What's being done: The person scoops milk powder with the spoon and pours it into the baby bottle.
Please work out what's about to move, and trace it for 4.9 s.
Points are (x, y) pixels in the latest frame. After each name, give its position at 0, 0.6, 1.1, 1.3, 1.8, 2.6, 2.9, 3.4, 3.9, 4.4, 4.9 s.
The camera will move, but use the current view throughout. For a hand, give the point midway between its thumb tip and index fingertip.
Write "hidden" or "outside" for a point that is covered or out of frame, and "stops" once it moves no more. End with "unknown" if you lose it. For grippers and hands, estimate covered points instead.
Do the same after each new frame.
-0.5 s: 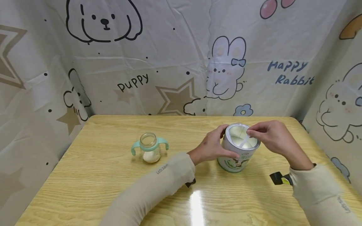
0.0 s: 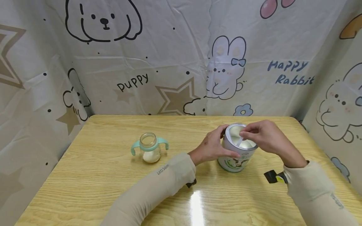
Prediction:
white plastic measuring spoon: (241, 141) (243, 137) (248, 135) (251, 133) (250, 133) (248, 127) (243, 125) (234, 121) (220, 119) (205, 120) (188, 123)
left hand: (235, 140) (235, 139) (234, 140) (234, 140) (234, 140) (226, 136) (219, 135) (208, 131) (195, 128) (185, 128) (167, 128)
right hand: (239, 135) (246, 125) (258, 123) (262, 122) (262, 125) (259, 118) (255, 117) (247, 114) (235, 113) (220, 113) (202, 115)

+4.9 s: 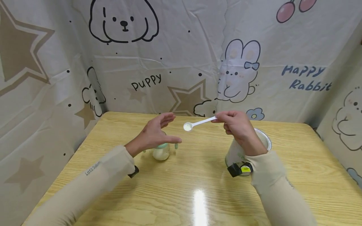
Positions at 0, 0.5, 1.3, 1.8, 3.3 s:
white plastic measuring spoon: (199, 123) (186, 124) (170, 130) (169, 133) (191, 120)
left hand: (178, 127) (165, 134) (163, 139) stops
right hand: (213, 116) (200, 118) (182, 124) (178, 131) (208, 114)

